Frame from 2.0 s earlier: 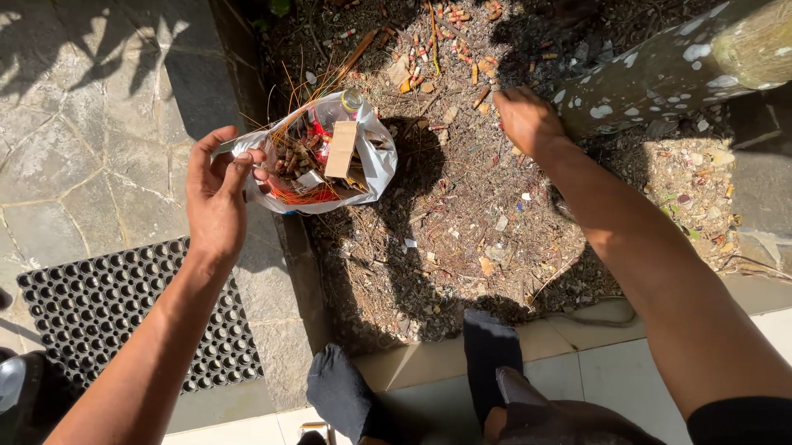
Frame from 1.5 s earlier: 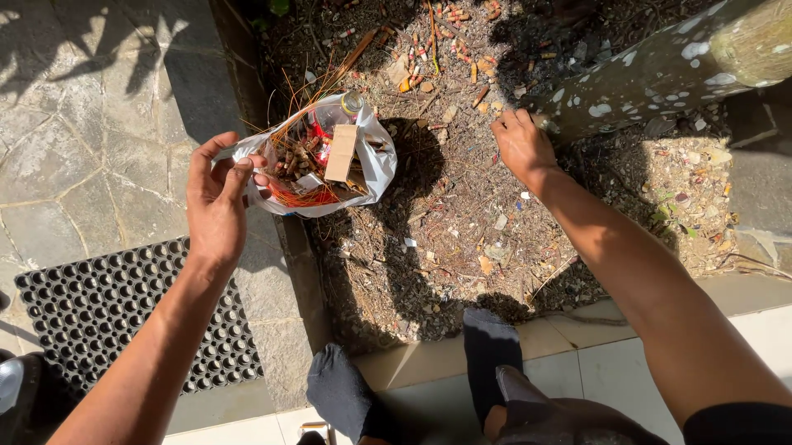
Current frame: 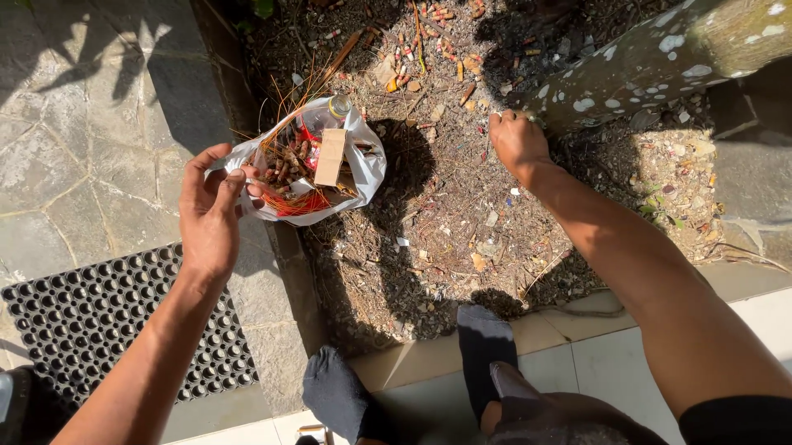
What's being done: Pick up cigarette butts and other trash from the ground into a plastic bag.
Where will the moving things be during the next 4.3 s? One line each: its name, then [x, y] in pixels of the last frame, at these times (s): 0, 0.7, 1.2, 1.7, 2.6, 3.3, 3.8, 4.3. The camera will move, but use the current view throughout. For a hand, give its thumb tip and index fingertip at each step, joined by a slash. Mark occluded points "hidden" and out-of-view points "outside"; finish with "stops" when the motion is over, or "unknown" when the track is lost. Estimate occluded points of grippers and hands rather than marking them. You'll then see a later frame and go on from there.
white plastic bag of trash: [312, 162] [311, 161] [312, 161] [312, 161] [312, 163] [311, 163] [311, 161] [310, 144]
left hand: [234, 170]/[225, 149] [233, 172]/[228, 151] [236, 176]/[231, 155] [239, 177]/[233, 156] [234, 180]/[231, 160] [237, 178]/[231, 158] [236, 176]/[231, 153] [217, 160]/[216, 139]
right hand: [510, 129]/[508, 125] [524, 125]/[522, 137] [526, 79]/[519, 65] [524, 87]/[511, 62] [524, 83]/[498, 79] [522, 84]/[510, 83] [473, 79]/[471, 69] [288, 176]/[251, 160]

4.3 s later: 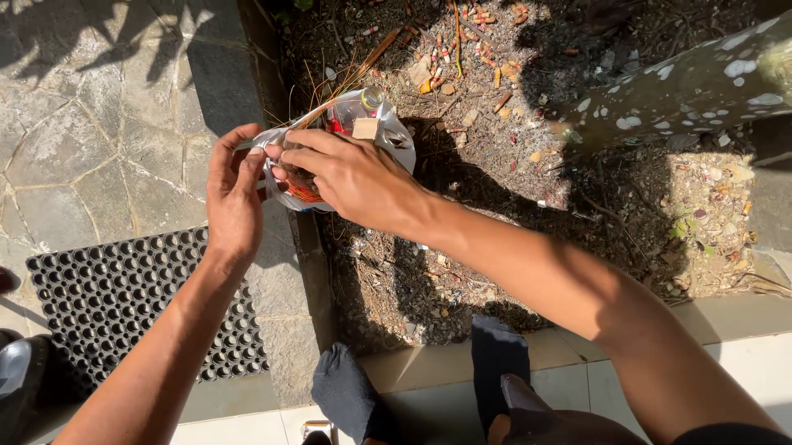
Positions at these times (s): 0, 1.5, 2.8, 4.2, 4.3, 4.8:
white plastic bag of trash: [346, 142] [344, 154] [332, 159] [335, 188] [336, 174] [338, 179]
left hand: [256, 151]/[255, 130] [261, 166]/[263, 147] [269, 163]/[262, 141] [284, 88]/[255, 51] [290, 75]/[267, 27] [277, 146]/[267, 117]
right hand: [325, 173]/[290, 154] [565, 60]/[566, 52] [388, 159]/[401, 139] [379, 276]/[371, 235] [365, 284]/[361, 234] [373, 267]/[349, 230]

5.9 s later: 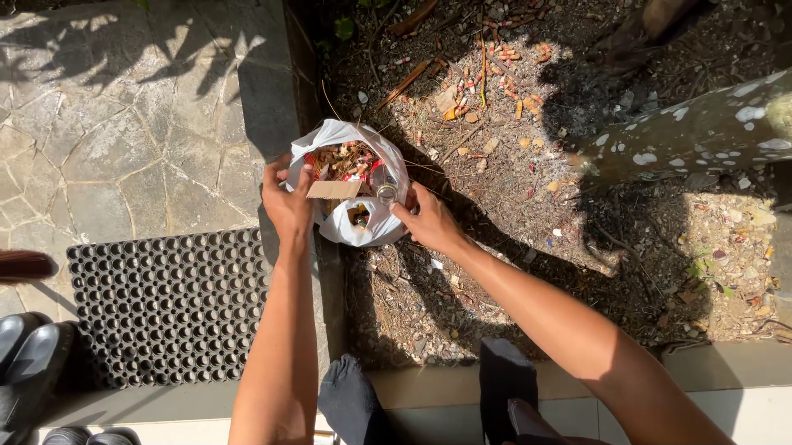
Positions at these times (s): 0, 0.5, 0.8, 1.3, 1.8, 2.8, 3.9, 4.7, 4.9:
white plastic bag of trash: [349, 183] [353, 205] stops
left hand: [308, 166]/[289, 159] [301, 212]/[289, 205] [280, 229]/[273, 198] [280, 236]/[258, 226] [469, 257]/[466, 239] [490, 214]/[488, 206] [266, 209]/[255, 198] [290, 184]/[284, 174] [268, 207]/[264, 199]
right hand: [393, 206]/[402, 194] [383, 241]/[393, 248] [425, 227]/[425, 222] [438, 145]/[417, 142] [457, 122]/[459, 117] [467, 146]/[471, 138] [453, 143]/[454, 117] [459, 115]/[433, 103] [471, 109]/[444, 103]

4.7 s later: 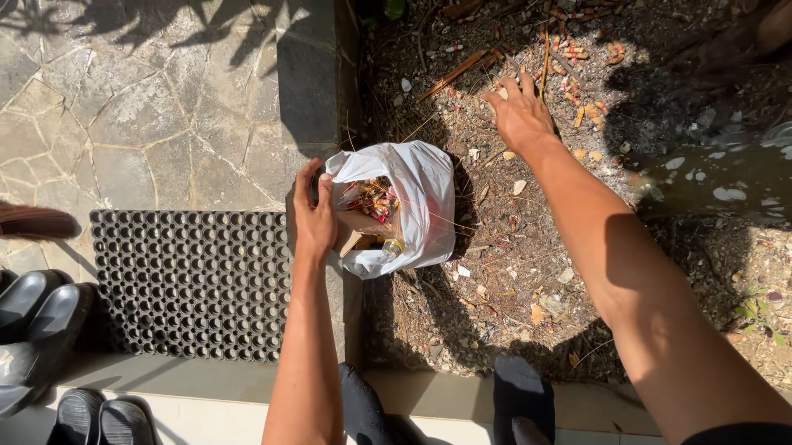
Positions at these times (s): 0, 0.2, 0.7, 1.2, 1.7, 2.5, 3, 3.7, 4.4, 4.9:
white plastic bag of trash: [391, 206] [391, 208] [393, 211] [393, 204] [387, 203] [391, 186] [408, 223] [377, 244] [392, 255] [392, 255]
pale dry leaf piece: [499, 93] [504, 94] [517, 96] [530, 98] hidden hidden hidden hidden hidden hidden
left hand: [325, 175]/[319, 161] [300, 199]/[295, 186] [353, 273]/[354, 273] [369, 252]/[375, 253] [368, 260]/[380, 270] [356, 237]/[368, 243] [335, 184]/[341, 210] [343, 189]/[332, 196] [340, 143]/[335, 126] [356, 135]/[322, 109]
right hand: [515, 116]/[487, 97] [528, 111]/[498, 99] [530, 114]/[510, 110] [512, 107]/[515, 91] [386, 236]/[357, 218] [435, 145]/[441, 153] [429, 295]/[431, 278] [384, 383]/[357, 340] [447, 173]/[439, 163] [443, 129]/[444, 123]

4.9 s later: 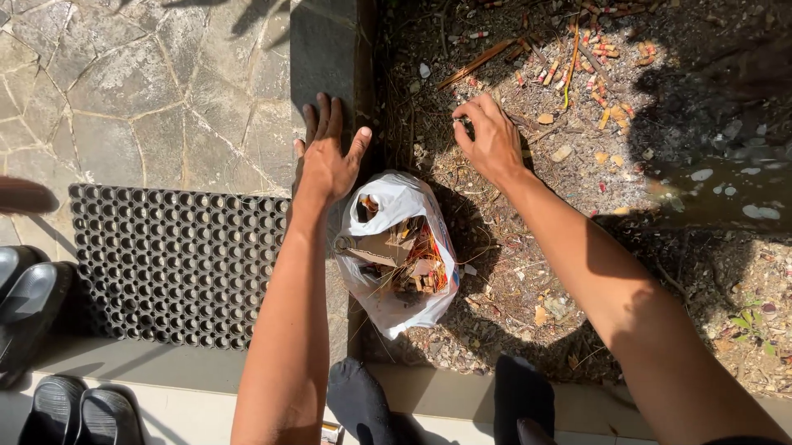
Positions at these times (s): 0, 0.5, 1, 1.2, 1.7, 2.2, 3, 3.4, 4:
left hand: [370, 128]/[332, 98] [373, 126]/[337, 99] [379, 127]/[334, 97] [381, 128]/[336, 96] [375, 119]/[335, 93] [371, 119]/[333, 102] [410, 151]/[348, 91] stops
right hand: [458, 125]/[459, 119] [481, 105]/[476, 106] [483, 99]/[470, 91] [488, 91]/[476, 85] [468, 124]/[463, 116] [402, 303]/[393, 298] [614, 124]/[633, 82] [603, 130]/[611, 95] [618, 127]/[624, 111]

